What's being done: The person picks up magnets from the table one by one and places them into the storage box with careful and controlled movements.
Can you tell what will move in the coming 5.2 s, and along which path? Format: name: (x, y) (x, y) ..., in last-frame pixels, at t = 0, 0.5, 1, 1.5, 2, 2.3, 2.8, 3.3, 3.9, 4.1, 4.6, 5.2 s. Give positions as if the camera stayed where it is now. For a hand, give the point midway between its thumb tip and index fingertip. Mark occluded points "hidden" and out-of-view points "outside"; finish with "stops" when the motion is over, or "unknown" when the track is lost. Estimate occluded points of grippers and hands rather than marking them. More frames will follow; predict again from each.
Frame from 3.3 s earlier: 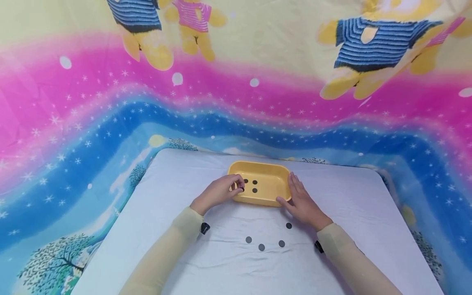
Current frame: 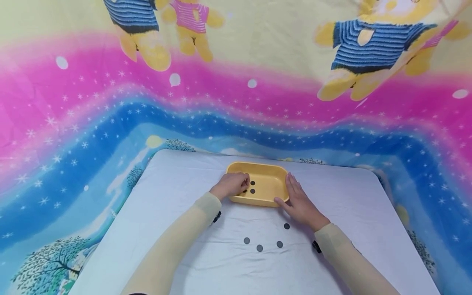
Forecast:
dark round magnet: (246, 241) (246, 241) (246, 241) (246, 241) (246, 241) (246, 241) (246, 241) (247, 240) (247, 241) (247, 242) (247, 235) (242, 203)
left hand: (249, 186) (248, 187) (246, 195) (248, 212) (249, 227) (250, 233) (250, 240) (249, 242) (249, 243) (249, 243) (249, 236) (245, 205)

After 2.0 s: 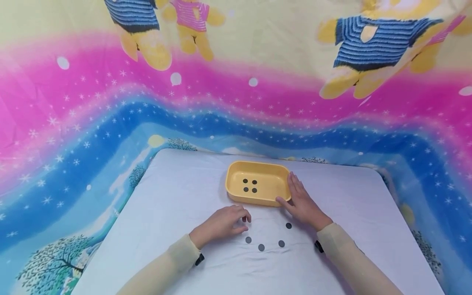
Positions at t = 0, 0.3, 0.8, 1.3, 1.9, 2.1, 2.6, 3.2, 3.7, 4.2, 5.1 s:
dark round magnet: (248, 240) (248, 240) (248, 240) (248, 240) (249, 241) (248, 241) (248, 234) (244, 203) (245, 188) (253, 187) (263, 190)
left hand: (251, 227) (251, 233) (251, 240) (251, 242) (251, 242) (251, 243) (251, 236) (246, 205) (248, 190) (255, 187) (266, 190)

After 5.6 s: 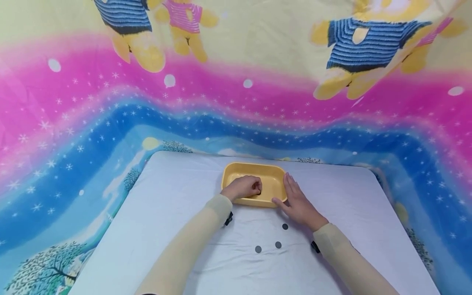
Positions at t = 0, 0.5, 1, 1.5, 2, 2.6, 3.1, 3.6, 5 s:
left hand: (263, 192) (264, 192) (263, 190) (254, 183) (237, 177) (236, 179) stops

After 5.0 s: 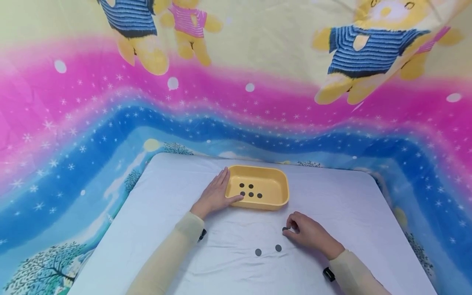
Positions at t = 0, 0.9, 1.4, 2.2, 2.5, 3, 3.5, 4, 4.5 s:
dark round magnet: (285, 229) (284, 229) (282, 232) (274, 208) (271, 196) (264, 187) (260, 185) stops
right hand: (289, 233) (287, 232) (285, 233) (278, 210) (275, 198) (267, 188) (263, 186) stops

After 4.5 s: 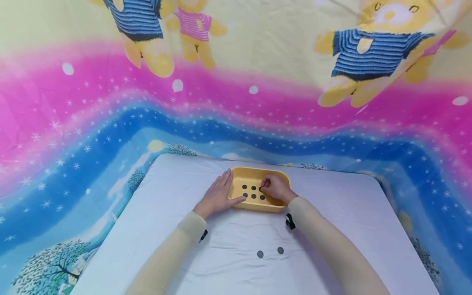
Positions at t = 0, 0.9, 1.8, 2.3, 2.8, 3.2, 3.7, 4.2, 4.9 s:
right hand: (265, 189) (264, 190) (266, 187) (275, 199) (281, 223) (283, 241) (284, 250) stops

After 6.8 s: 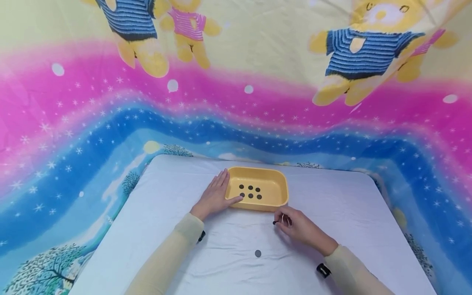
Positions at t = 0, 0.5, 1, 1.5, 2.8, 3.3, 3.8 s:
dark round magnet: (275, 222) (272, 204) (270, 196) (269, 194) (267, 197) stops
right hand: (279, 224) (276, 207) (272, 198) (272, 197) stops

